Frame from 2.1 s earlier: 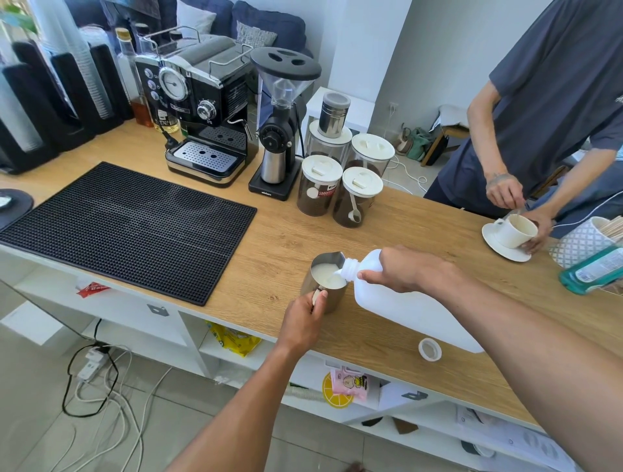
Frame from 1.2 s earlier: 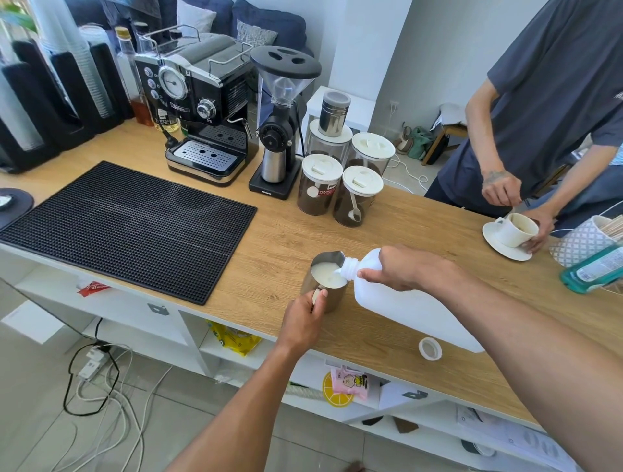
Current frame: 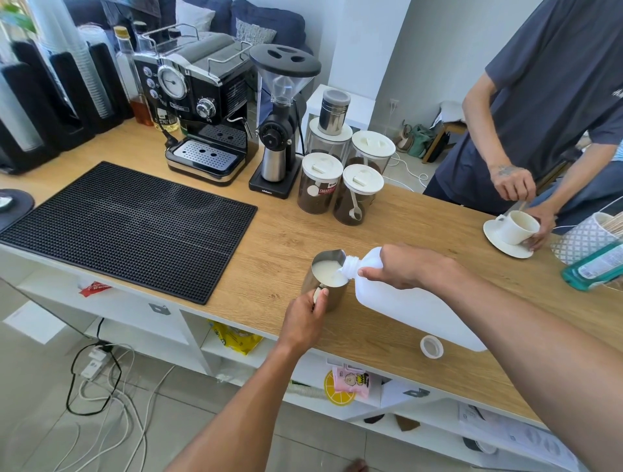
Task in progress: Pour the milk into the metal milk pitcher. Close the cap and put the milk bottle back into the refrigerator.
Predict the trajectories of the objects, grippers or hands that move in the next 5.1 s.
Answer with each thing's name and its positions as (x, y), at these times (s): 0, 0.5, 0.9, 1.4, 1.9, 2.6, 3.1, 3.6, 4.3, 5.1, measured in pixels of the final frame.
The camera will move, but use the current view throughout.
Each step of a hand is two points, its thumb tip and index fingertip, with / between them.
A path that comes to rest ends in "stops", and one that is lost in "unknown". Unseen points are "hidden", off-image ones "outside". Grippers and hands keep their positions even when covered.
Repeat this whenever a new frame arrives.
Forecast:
white plastic milk bottle: (413, 301) (409, 308) (397, 309) (387, 287) (378, 274) (369, 277) (369, 281) (373, 284) (379, 280) (379, 278)
white bottle cap: (431, 346) (431, 346) (431, 346) (431, 346) (431, 346) (431, 346) (431, 346) (431, 346) (432, 335) (434, 321)
left hand: (324, 289)/(314, 311) (323, 289)/(315, 311) (318, 281)/(312, 304) (312, 273)/(305, 296) (311, 270)/(304, 291) (312, 270)/(311, 290) (311, 270)/(312, 292) (355, 273)/(337, 255) (392, 309)/(355, 252) (392, 308)/(355, 253)
right hand: (361, 266)/(389, 276) (363, 266)/(391, 278) (355, 258)/(383, 276) (362, 225)/(381, 254) (381, 224)/(398, 258) (414, 246)/(399, 281) (417, 252)/(396, 283) (418, 255)/(397, 286) (421, 298)/(422, 299) (425, 318)/(433, 311)

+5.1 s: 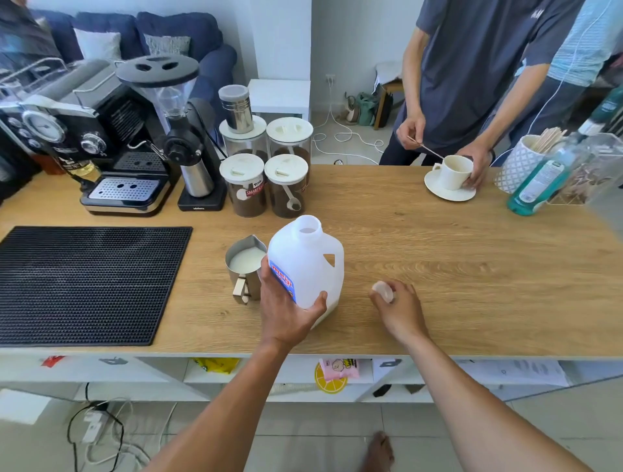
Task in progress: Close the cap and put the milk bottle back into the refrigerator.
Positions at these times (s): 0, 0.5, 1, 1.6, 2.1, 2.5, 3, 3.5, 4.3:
white bottle cap: (383, 291) (346, 225) (312, 222) (306, 224) (302, 224) (302, 227) stops
right hand: (371, 291)/(381, 281) (336, 234)/(349, 194) (308, 241)/(301, 201) (309, 241)/(284, 217) (288, 241)/(297, 212) (319, 236)/(283, 230) (284, 233)/(297, 209) (288, 241)/(293, 210) (293, 236)/(310, 215)

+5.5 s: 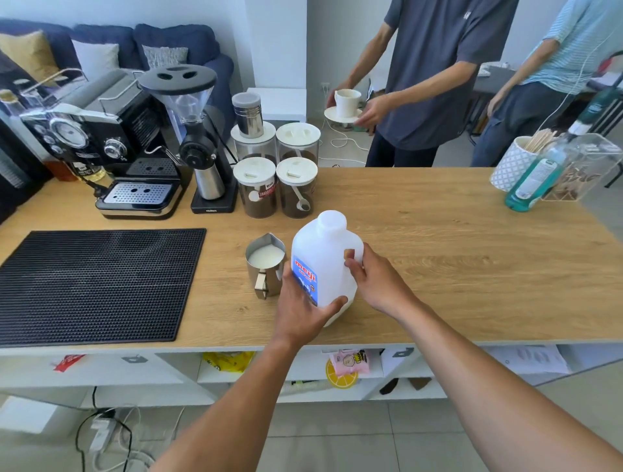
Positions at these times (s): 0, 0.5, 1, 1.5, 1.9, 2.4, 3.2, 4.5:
white plastic milk bottle: (326, 266) (365, 276) (508, 372) outside hidden hidden hidden hidden
white bottle cap: (332, 221) (378, 210) (552, 286) outside hidden hidden hidden hidden
left hand: (346, 299)/(304, 257) (377, 301)/(340, 262) (536, 402)/(477, 342) outside unknown
right hand: (348, 258)/(347, 251) (388, 260)/(388, 265) (556, 350)/(546, 363) outside unknown

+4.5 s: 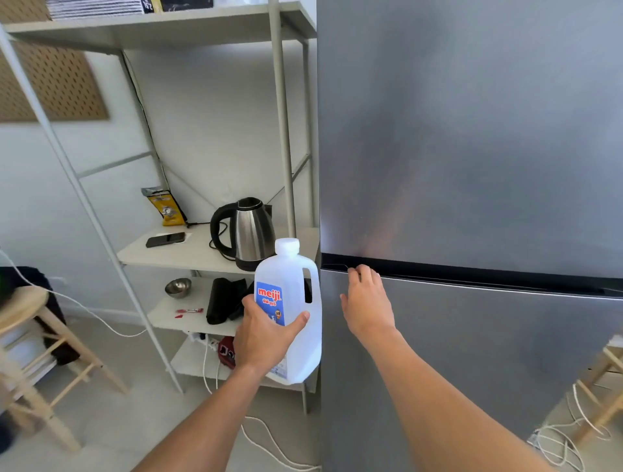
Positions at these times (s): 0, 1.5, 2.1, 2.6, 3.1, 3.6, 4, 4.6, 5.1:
white plastic milk bottle: (289, 313) (276, 325) (265, 402) outside outside outside outside outside outside
white bottle cap: (287, 245) (280, 254) (282, 301) (329, 360) (449, 428) outside outside outside outside
gray lower refrigerator door: (462, 375) (456, 398) outside outside outside outside outside outside outside
left hand: (306, 312)/(264, 305) (296, 326)/(253, 315) (291, 403)/(236, 377) outside/(263, 456) outside outside outside outside outside
right hand: (344, 287)/(353, 261) (351, 299)/(355, 287) (356, 361)/(393, 336) outside/(486, 445) outside unknown

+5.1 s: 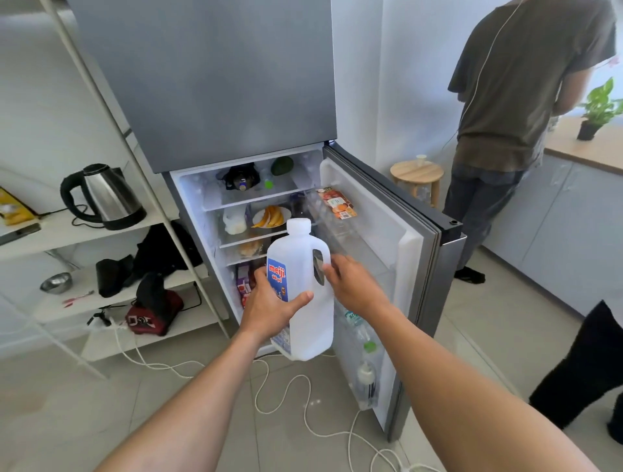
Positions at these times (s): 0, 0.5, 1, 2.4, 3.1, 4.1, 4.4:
white plastic milk bottle: (301, 292) (286, 296) (294, 299) (332, 321) (346, 330) (356, 341) (348, 337)
white bottle cap: (299, 226) (284, 257) (291, 288) (338, 318) hidden hidden hidden
left hand: (312, 293)/(276, 271) (294, 298)/(273, 280) (298, 312)/(286, 292) (335, 341)/(327, 312) (349, 349)/(343, 317) (355, 360)/(346, 330) (340, 337)/(334, 322)
right hand: (325, 263)/(328, 268) (307, 284)/(311, 287) (307, 299)/(312, 299) (336, 309)/(340, 293) stops

